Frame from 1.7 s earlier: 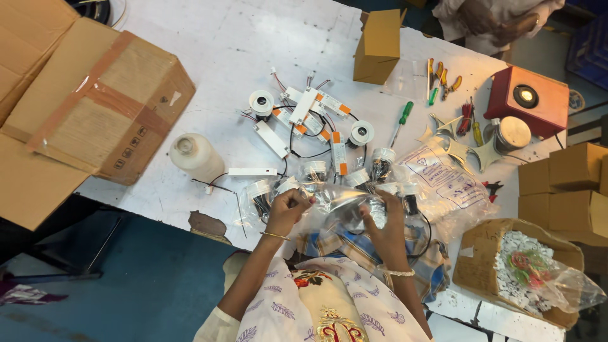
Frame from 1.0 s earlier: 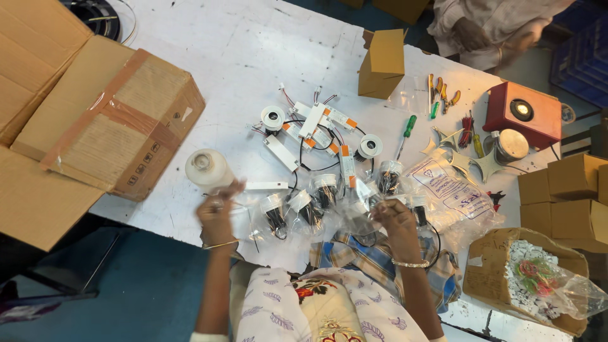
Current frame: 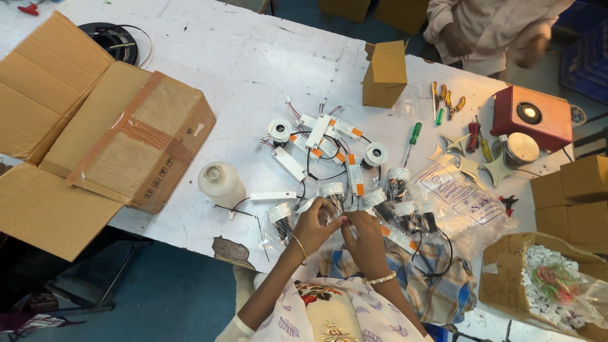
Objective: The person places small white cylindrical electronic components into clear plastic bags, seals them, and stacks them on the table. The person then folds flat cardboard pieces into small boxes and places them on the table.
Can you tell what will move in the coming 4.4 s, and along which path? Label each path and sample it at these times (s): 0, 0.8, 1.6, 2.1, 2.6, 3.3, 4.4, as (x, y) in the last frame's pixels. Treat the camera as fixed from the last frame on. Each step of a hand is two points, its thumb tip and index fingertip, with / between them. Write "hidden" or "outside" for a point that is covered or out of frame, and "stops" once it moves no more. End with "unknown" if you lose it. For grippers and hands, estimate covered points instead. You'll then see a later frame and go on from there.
small clear plastic bag: (340, 231) (352, 246) (368, 222) (371, 211) (366, 210) (359, 203) (375, 163)
left hand: (344, 221)/(333, 218) (349, 223)/(349, 230) (365, 217)/(357, 221) (356, 203)/(354, 204) (352, 201)/(341, 204) (350, 186)/(360, 189) (369, 150)/(368, 152)
right hand: (342, 224)/(344, 217) (351, 234)/(349, 233) (385, 215)/(382, 212) (400, 211)/(399, 208) (386, 209)/(386, 206) (377, 227)/(374, 227) (396, 159)/(396, 158)

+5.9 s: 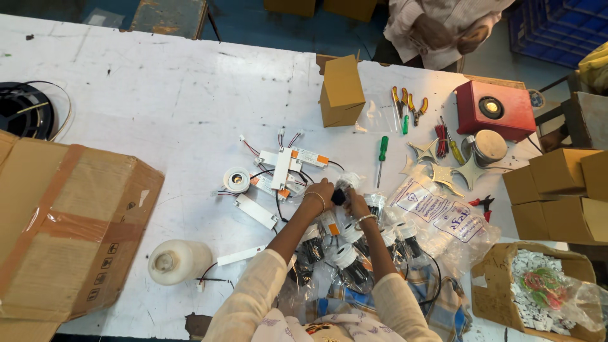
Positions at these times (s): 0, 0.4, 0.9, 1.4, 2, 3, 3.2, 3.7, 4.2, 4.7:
small clear plastic bag: hidden hidden (316, 217) (312, 273) (314, 292) (302, 236) (280, 232) (270, 221) (264, 181) (247, 186)
left hand: (334, 204)/(328, 193) (325, 205)/(324, 202) (314, 196)/(313, 189) (298, 271)/(298, 259) (296, 298)/(291, 302) (289, 254)/(296, 251) (268, 244)/(275, 241) (234, 206)/(240, 212) (215, 180)/(216, 175) (221, 179)/(216, 177)
right hand: (347, 187)/(341, 198) (334, 208)/(343, 212) (326, 251)/(328, 223) (335, 274)/(348, 275) (331, 284)/(339, 282) (309, 243)/(296, 245) (294, 240)/(296, 240) (280, 224)/(272, 225) (251, 178)/(253, 173) (252, 179)/(251, 173)

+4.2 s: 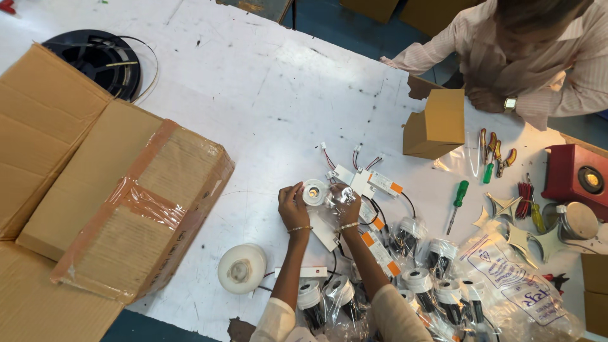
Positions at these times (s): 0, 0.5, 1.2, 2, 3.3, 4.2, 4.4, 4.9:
white and black cylindrical light: (313, 193) (315, 194) (324, 202) (336, 249) (323, 214) (315, 198) stops
small clear plastic bag: (339, 198) (319, 198) (324, 189) (335, 236) (320, 205) (315, 194) stops
bagged white and black light: (310, 302) (310, 302) (310, 302) (310, 302) (342, 253) (307, 252) stops
bagged white and black light: (343, 297) (343, 297) (343, 297) (343, 297) (354, 250) (327, 237) stops
left hand: (302, 189)/(302, 184) (300, 187)/(296, 183) (337, 221)/(315, 200) (344, 276)/(335, 268) (367, 286)/(361, 258) outside (455, 340)/(449, 327) outside
right hand: (331, 193)/(334, 188) (327, 192)/(328, 186) (329, 203)/(341, 186) (351, 279)/(354, 275) (421, 299)/(443, 272) outside outside outside

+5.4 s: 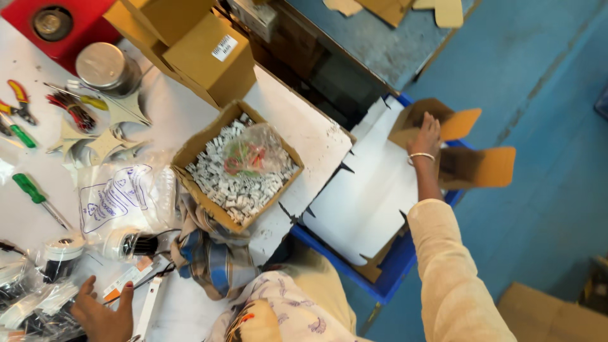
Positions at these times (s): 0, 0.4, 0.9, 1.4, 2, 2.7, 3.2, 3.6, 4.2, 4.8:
small open-flap cardboard box: (425, 123) (411, 159) (406, 181) (406, 181) (406, 181) (406, 181) (406, 181) (406, 181) (406, 181) hidden
stack of flat cardboard blanks: hidden outside outside outside outside (257, 180) (210, 245) (179, 293) stops
brown folding cardboard box: hidden hidden hidden hidden hidden hidden hidden (234, 208) (238, 215) outside
left hand: (132, 289)/(91, 285) (120, 293)/(86, 292) unknown
right hand: (407, 141)/(424, 114) (403, 163)/(401, 163) (396, 0)/outside outside outside (355, 156)/(345, 136) (300, 194)/(327, 168) (300, 207)/(315, 198) (275, 235)/(289, 224) (116, 338)/(144, 318)

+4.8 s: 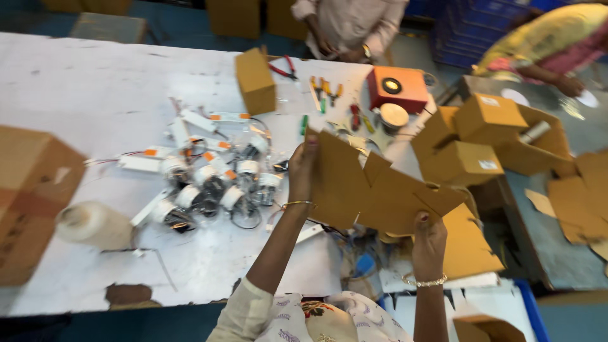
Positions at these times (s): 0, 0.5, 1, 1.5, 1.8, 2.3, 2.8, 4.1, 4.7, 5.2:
brown folding cardboard box: (375, 190) (288, 204) (291, 225) (308, 252) (307, 268) (301, 266) (301, 266) (299, 260) (294, 260) (291, 247)
left hand: (311, 140)/(322, 146) (231, 222)/(240, 198) (264, 218)/(259, 214) (266, 238)/(279, 233) (297, 258)/(293, 234) (295, 268)/(281, 241) (301, 271)/(287, 238) (304, 289)/(300, 265) (300, 289)/(296, 261) (258, 249)/(224, 238)
right hand: (423, 213)/(414, 221) (349, 186)/(331, 183) (330, 175)/(290, 191) (314, 255)/(293, 218) (312, 268)/(293, 236) (320, 252)/(301, 240) (309, 268)/(305, 239) (318, 281)/(303, 258) (317, 280)/(301, 254) (327, 230)/(322, 197)

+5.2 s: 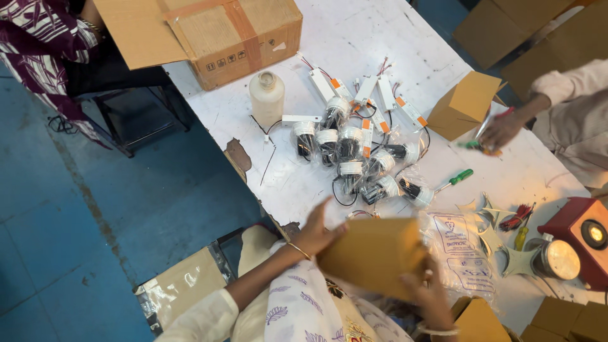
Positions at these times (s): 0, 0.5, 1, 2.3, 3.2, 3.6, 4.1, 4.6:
brown folding cardboard box: (372, 256) (386, 174) (369, 39) hidden (463, 112) stops
brown folding cardboard box: hidden hidden outside outside (451, 300) (428, 293) (400, 281) (379, 277)
left hand: (347, 229)/(330, 196) (355, 200)/(353, 192) (356, 37)/(352, 16) (421, 259)/(428, 239) (392, 223)/(405, 192) (412, 260)/(414, 239) (365, 224)/(380, 221) (378, 257)/(392, 222)
right hand: (405, 274)/(425, 247) (405, 237)/(403, 219) (455, 322)/(470, 312) outside (497, 327)/(483, 315) (493, 273)/(447, 254) (394, 274)/(396, 220) (388, 268)/(385, 228)

